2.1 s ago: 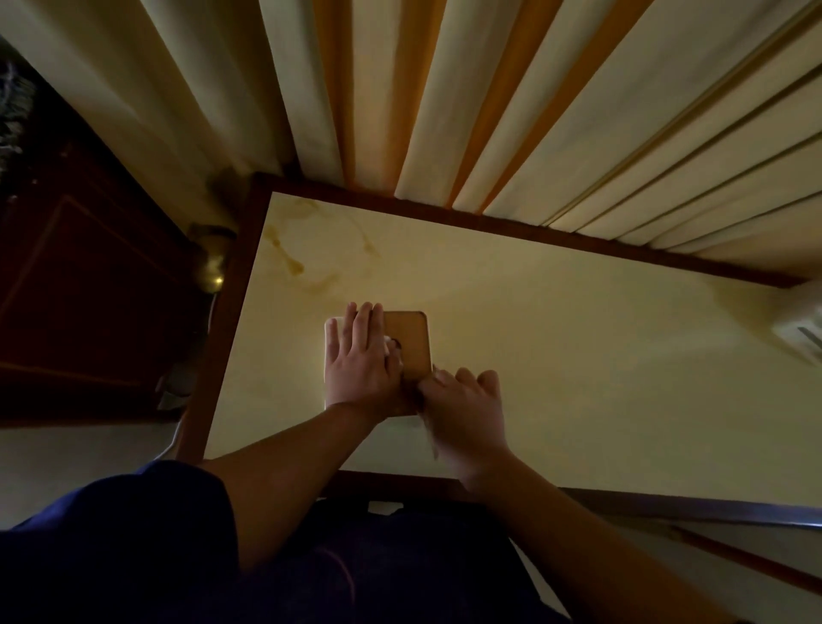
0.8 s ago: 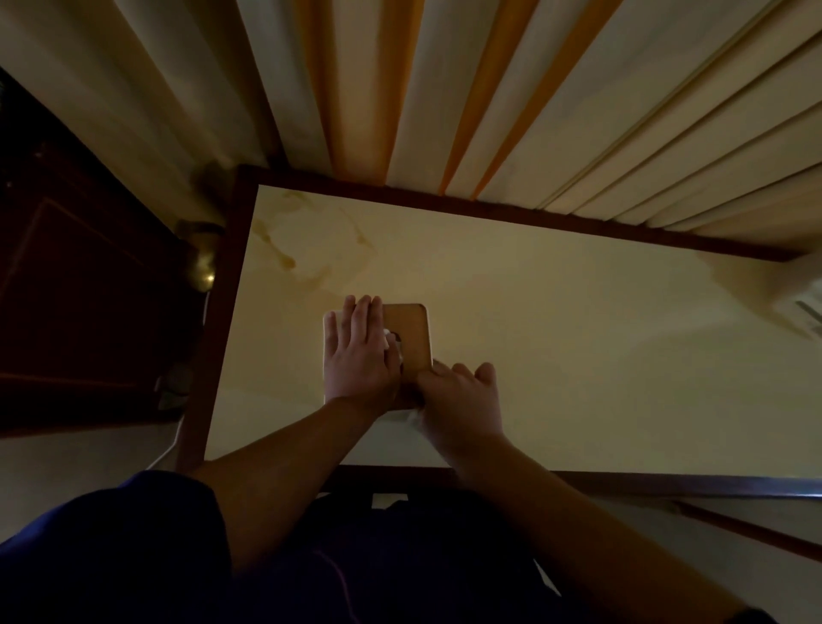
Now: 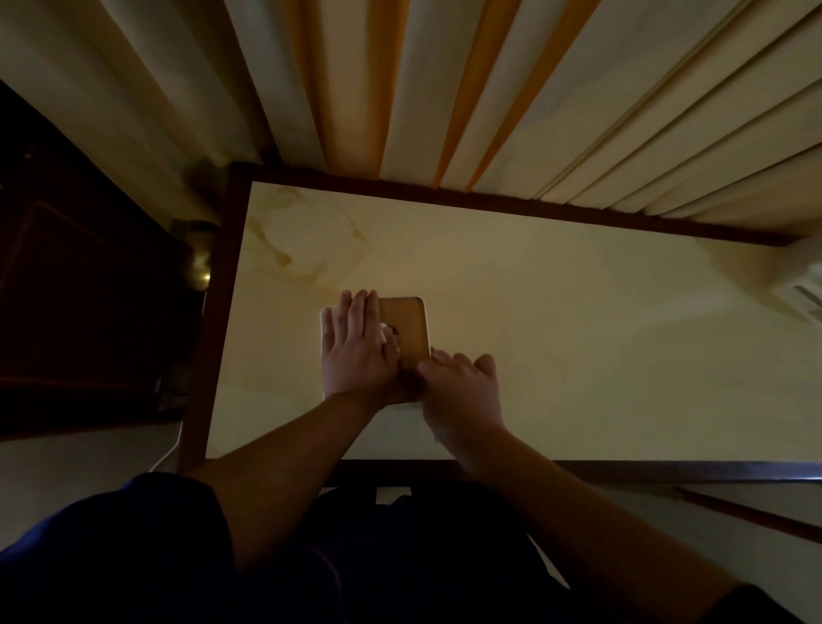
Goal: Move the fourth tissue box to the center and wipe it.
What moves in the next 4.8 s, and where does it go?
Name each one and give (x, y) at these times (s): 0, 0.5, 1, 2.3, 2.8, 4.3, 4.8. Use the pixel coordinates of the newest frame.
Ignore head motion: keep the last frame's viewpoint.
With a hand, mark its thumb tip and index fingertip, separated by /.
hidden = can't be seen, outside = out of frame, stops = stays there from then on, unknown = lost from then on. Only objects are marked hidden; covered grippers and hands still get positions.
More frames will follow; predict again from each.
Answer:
brown wiping cloth: (416, 383) (413, 337) (417, 376) (429, 403) (425, 408) (421, 348) (425, 396)
left hand: (384, 330)/(367, 297) (389, 329)/(374, 295) (388, 329)/(374, 297) (418, 371)/(401, 299) (406, 347)/(382, 308) (400, 344)/(385, 319) (400, 342)/(384, 316)
right hand: (429, 386)/(422, 384) (426, 329)/(419, 335) (429, 387)/(425, 375) (433, 370)/(425, 365) (437, 411)/(434, 402) (433, 344)/(427, 339) (432, 384)/(436, 382)

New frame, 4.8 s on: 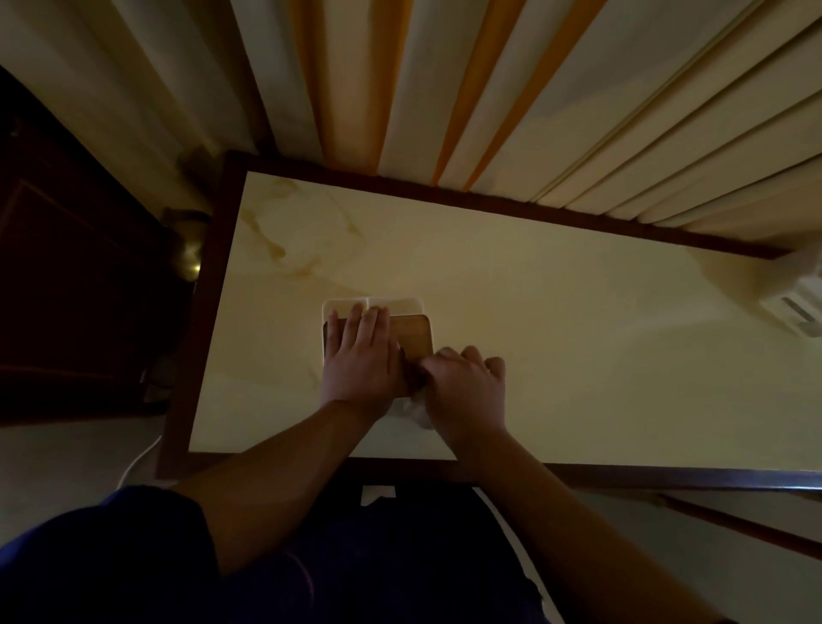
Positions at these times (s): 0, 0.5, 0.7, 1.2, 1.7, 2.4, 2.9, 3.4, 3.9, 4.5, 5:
white tissue box with wooden lid: (378, 352) (375, 349) (379, 351) (379, 353) (381, 352) (380, 354) (384, 356) (397, 370) (389, 364) stops
brown wiping cloth: (415, 394) (411, 349) (427, 407) (413, 336) (423, 411) (420, 352) (424, 407) (451, 428) (419, 404) (415, 405) (408, 362)
left hand: (391, 338)/(377, 312) (390, 340)/(376, 317) (392, 340)/(376, 314) (393, 344)/(380, 318) (394, 342)/(381, 316) (397, 343)/(384, 318) (401, 345)/(387, 313) (387, 428)/(421, 332) (406, 347)/(374, 292) (379, 336)/(363, 304) (382, 340)/(363, 306)
right hand: (423, 382)/(427, 380) (425, 338)/(418, 342) (425, 409)/(430, 402) (429, 323)/(423, 334) (421, 404)/(423, 396) (426, 349)/(421, 343) (427, 398)/(428, 382) (467, 416)/(459, 409) (423, 393)/(423, 380) (418, 386)/(420, 381) (407, 345)/(411, 352)

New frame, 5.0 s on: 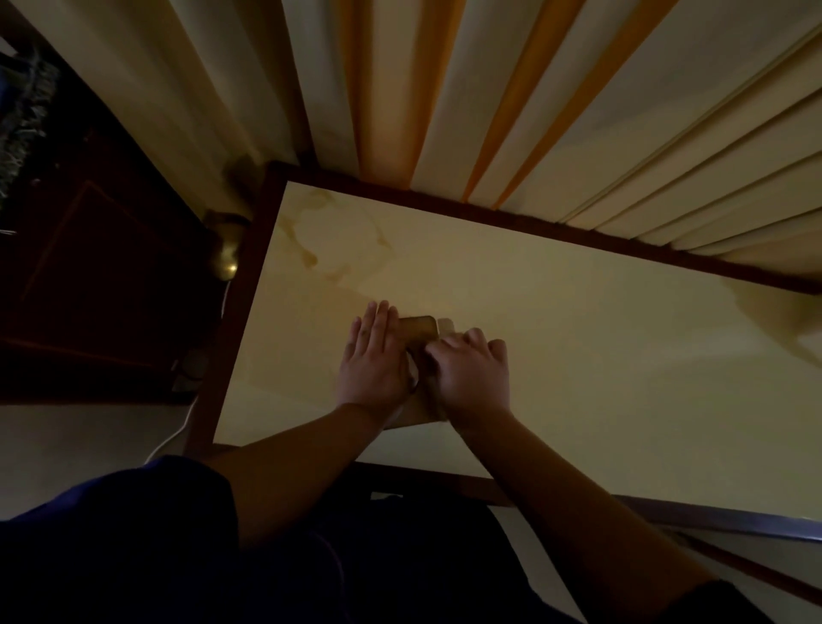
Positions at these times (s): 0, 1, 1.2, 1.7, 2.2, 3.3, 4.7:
brown wiping cloth: (428, 373) (429, 352) (434, 404) (432, 382) (439, 409) (434, 425) (445, 420)
right hand: (428, 357)/(431, 364) (426, 342)/(431, 342) (441, 401)/(444, 400) (434, 358)/(438, 366) (441, 387)/(441, 391) (448, 420)/(443, 420) (423, 422)/(446, 419)

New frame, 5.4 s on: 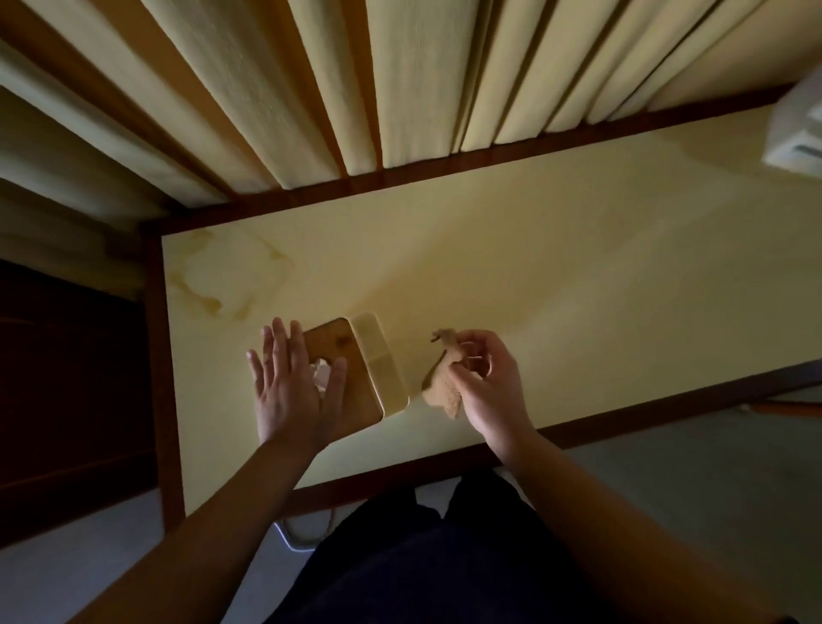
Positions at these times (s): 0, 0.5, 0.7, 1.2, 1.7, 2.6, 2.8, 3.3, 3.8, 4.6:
brown wiping cloth: (444, 380) (411, 354) (413, 364) (396, 348) (395, 351) (410, 373) (389, 334) (407, 378) (376, 323) (388, 342)
left hand: (337, 357)/(289, 320) (347, 355)/(298, 324) (349, 357)/(299, 324) (354, 354)/(301, 323) (371, 358)/(302, 324) stops
right hand: (452, 368)/(454, 346) (403, 338)/(397, 339) (419, 355)/(394, 344) (398, 378)/(383, 321) (390, 358)/(390, 321) (405, 378)/(396, 340) (384, 334)/(377, 303) (402, 375)/(391, 341) (370, 306)/(362, 286) (382, 331)/(380, 303)

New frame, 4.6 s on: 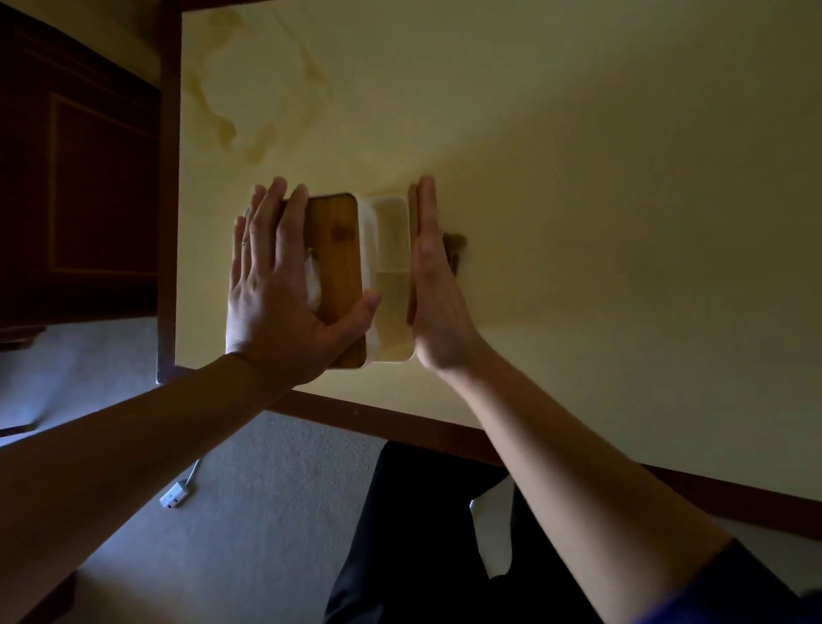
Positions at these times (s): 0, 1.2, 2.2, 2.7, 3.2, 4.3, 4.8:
white tissue box with wooden lid: (326, 280) (327, 278) (314, 277) (322, 281) (333, 292) (335, 305) (335, 306)
brown wiping cloth: (419, 253) (410, 222) (399, 212) (422, 278) (407, 261) (398, 236) (429, 356)
left hand: (374, 282)/(292, 188) (368, 278)/(287, 186) (354, 270)/(298, 176) (360, 241)/(263, 195) (390, 288)/(318, 189) (393, 316)/(333, 205) (393, 311)/(332, 204)
right hand: (410, 233)/(428, 186) (399, 192)/(411, 154) (401, 171)/(400, 134) (432, 250)/(405, 215) (398, 237)/(392, 198) (381, 195)/(395, 161) (417, 362)/(418, 284)

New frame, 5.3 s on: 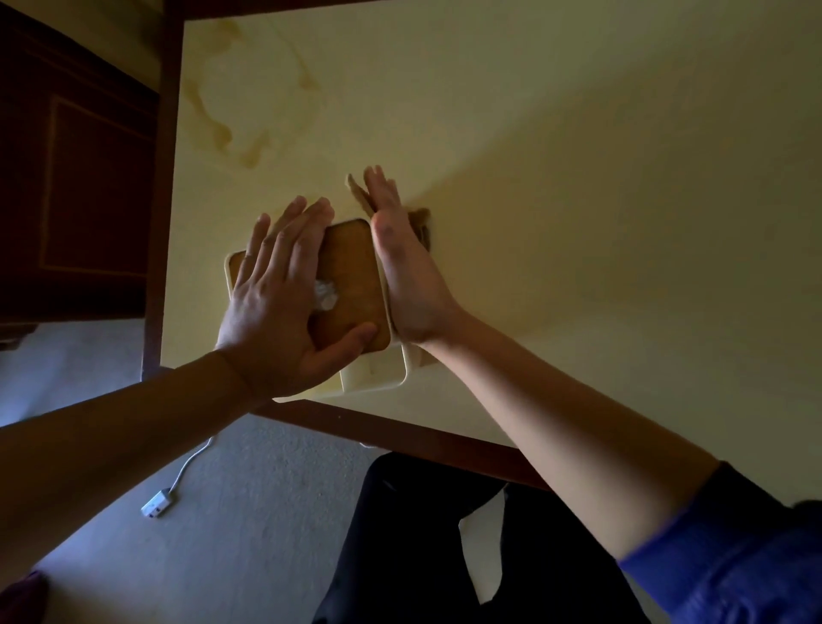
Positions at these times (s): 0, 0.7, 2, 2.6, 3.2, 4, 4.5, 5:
white tissue box with wooden lid: (320, 309) (319, 307) (322, 308) (316, 280) (322, 269) stops
brown wiping cloth: (383, 226) (388, 246) (387, 240) (408, 291) (407, 334) (405, 326) (360, 183) (408, 349)
left hand: (375, 313)/(322, 206) (376, 315)/(320, 207) (350, 268)/(254, 233) (345, 241)/(277, 171) (372, 246)/(288, 175) (353, 239)/(291, 175) stops
right hand: (368, 206)/(374, 173) (359, 227)/(377, 188) (390, 198)/(376, 179) (410, 268)/(392, 224) (398, 310)/(399, 256) (391, 313)/(392, 247) (350, 133)/(342, 123) (407, 326)/(400, 270)

